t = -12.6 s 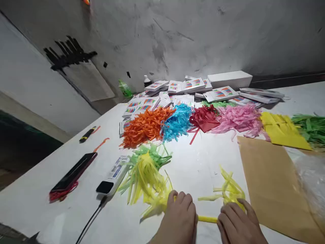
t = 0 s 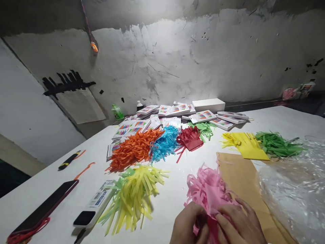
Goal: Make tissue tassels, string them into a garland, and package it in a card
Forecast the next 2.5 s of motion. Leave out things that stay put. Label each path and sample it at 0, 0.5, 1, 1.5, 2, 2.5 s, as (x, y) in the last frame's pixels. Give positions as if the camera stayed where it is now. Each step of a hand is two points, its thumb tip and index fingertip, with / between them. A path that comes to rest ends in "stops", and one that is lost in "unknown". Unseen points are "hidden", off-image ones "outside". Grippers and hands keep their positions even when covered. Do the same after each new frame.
stack of pink fringed tissue sheets: (211, 203) (211, 206) (211, 208) stops
left hand: (201, 225)/(205, 225) (202, 223)/(206, 227) (206, 218)/(208, 226) (205, 218)/(207, 226) (214, 229)/(209, 226) (204, 219)/(212, 217)
right hand: (223, 220)/(215, 218) (223, 222)/(216, 222) (220, 222)/(221, 233) (218, 221)/(219, 234) (221, 217)/(218, 227) (223, 218)/(213, 207)

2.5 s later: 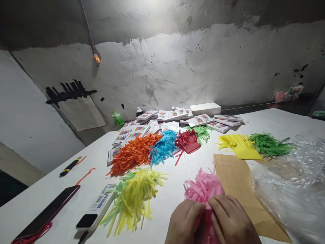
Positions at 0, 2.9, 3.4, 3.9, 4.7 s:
stack of pink fringed tissue sheets: (206, 206) (213, 139) stops
single pink fringed tissue sheet: hidden hidden (236, 196) (229, 204) (230, 216)
left hand: (199, 214)/(206, 211) (211, 146)/(211, 143) (237, 195)/(230, 193) (220, 235)/(228, 225) (231, 224)/(246, 231)

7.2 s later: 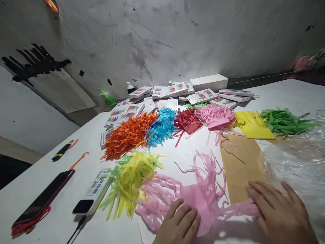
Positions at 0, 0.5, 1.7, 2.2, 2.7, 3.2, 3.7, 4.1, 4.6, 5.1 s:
left hand: (195, 222)/(199, 218) (199, 226)/(201, 224) (186, 194)/(183, 203) (178, 192)/(182, 194) (194, 212)/(193, 219) (186, 205)/(185, 211) (191, 207)/(188, 203) (194, 214)/(191, 221) (188, 209)/(188, 209) (193, 215)/(193, 217)
right hand: (258, 206)/(241, 190) (217, 234)/(200, 234) (204, 189)/(207, 198) (204, 209)/(201, 211) (209, 212)/(202, 215) (211, 196)/(207, 203) (206, 206)/(205, 216) (210, 214)/(204, 218) (213, 204)/(203, 205) (206, 212)/(202, 220)

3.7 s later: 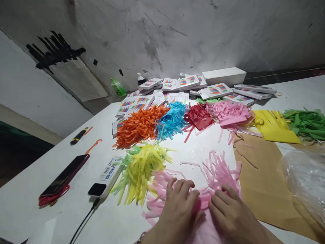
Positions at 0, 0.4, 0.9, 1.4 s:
single pink fringed tissue sheet: (205, 201) (207, 207) stops
left hand: (200, 204)/(198, 200) (203, 211)/(200, 218) (197, 206)/(197, 206) (202, 213)/(203, 215)
right hand: (217, 206)/(215, 215) (222, 215)/(213, 217) (225, 205)/(214, 205) (217, 212)/(212, 219)

